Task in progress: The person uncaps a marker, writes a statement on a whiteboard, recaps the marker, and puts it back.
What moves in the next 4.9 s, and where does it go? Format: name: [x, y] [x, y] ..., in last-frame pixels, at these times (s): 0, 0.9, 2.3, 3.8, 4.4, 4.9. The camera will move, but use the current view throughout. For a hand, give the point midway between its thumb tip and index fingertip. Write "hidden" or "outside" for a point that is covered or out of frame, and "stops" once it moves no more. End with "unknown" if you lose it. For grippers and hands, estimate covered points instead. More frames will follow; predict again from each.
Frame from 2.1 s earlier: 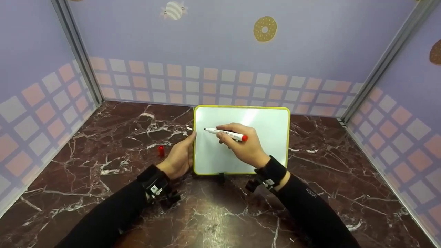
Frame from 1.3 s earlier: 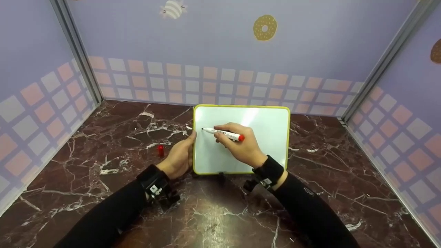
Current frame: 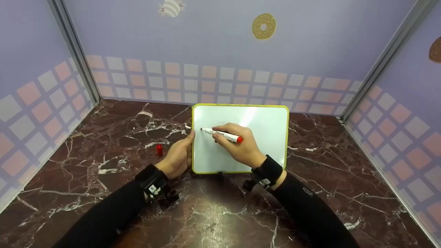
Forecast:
white marker with red end: [223, 134] [222, 138] [222, 142] [221, 144] [223, 141] [223, 139]
right hand: [212, 131] [210, 134] [209, 140] [208, 142] [210, 138] [211, 135]

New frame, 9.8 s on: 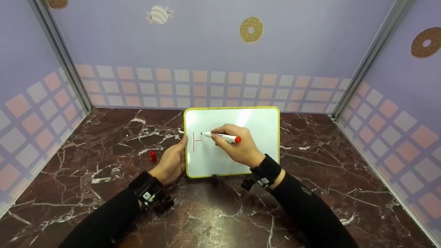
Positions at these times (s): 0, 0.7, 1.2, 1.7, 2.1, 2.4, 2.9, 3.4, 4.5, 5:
white marker with red end: [221, 136] [221, 137] [221, 137] [221, 138] [221, 139] [221, 140] [221, 141] [221, 144] [220, 145] [223, 141]
right hand: [210, 133] [209, 133] [209, 133] [209, 134] [209, 135] [209, 137] [208, 139] [208, 142] [208, 144] [211, 139]

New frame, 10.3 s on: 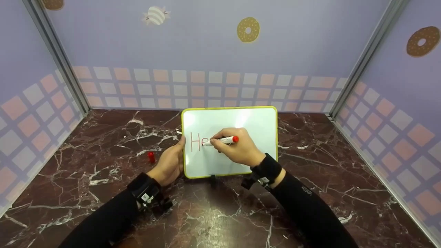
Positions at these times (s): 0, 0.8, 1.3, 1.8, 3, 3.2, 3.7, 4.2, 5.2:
white marker with red end: [221, 141] [223, 141] [223, 141] [224, 140] [230, 133] stops
right hand: [209, 140] [211, 140] [212, 139] [214, 138] [219, 130] stops

